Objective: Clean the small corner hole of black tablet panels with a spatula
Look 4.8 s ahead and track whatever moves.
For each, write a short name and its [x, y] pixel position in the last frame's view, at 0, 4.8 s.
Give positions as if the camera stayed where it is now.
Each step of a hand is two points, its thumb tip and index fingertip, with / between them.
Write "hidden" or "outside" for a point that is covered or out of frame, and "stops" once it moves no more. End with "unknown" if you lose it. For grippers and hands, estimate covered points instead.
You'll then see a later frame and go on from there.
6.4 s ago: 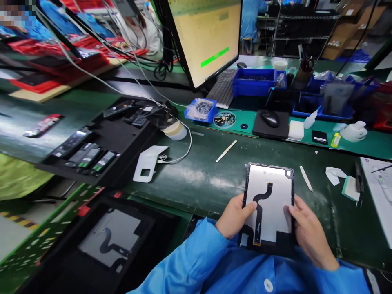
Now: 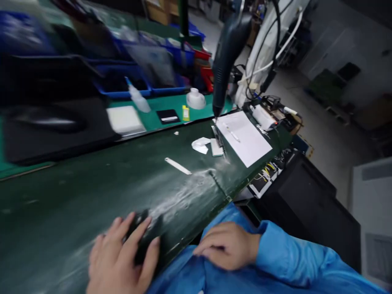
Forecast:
left hand: [161, 235]/[156, 207] [136, 238]/[136, 219]
right hand: [202, 253]/[194, 253] [293, 175]/[285, 175]

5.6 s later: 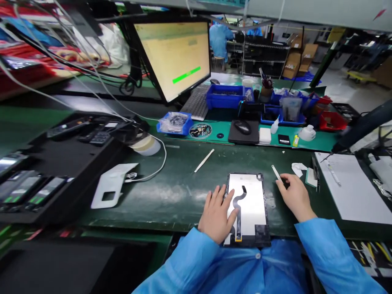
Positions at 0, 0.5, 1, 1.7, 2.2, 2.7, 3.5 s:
small white spatula: [277, 174] [287, 168] stops
left hand: [234, 209]/[234, 192] [234, 210]/[234, 194] [239, 203]/[240, 203] [239, 204]/[240, 206] [239, 204]/[240, 207] [240, 204]/[240, 207] [224, 214]/[225, 197]
right hand: [279, 182]/[280, 179] [246, 196]/[246, 193] [243, 200]/[246, 202] [243, 200]/[245, 201] [249, 192]/[250, 198] [244, 197]/[248, 203] [273, 215]/[271, 211]

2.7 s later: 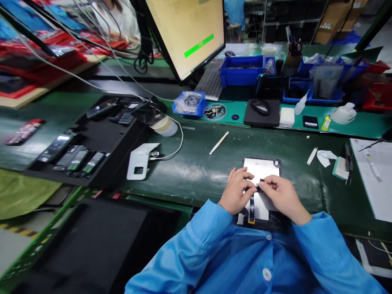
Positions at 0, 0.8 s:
left hand: [254, 189]/[255, 192] [238, 196]/[239, 180]
right hand: [259, 183]/[263, 189] [290, 205]/[287, 200]

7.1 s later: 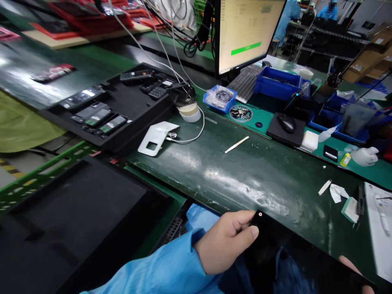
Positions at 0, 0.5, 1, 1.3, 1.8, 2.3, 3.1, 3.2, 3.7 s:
black tablet panel with silver back and flex cable: [297, 263] [296, 262] [297, 265] [277, 236] [274, 226] [274, 227] [276, 232] [274, 230] [273, 228]
left hand: [266, 231]/[267, 241] [267, 232]/[270, 238] [266, 224]/[271, 224] [252, 201]/[251, 194] [247, 194]/[247, 185] [250, 197]/[251, 189] [260, 205]/[264, 199] [260, 203]/[262, 198] [258, 208]/[257, 201]

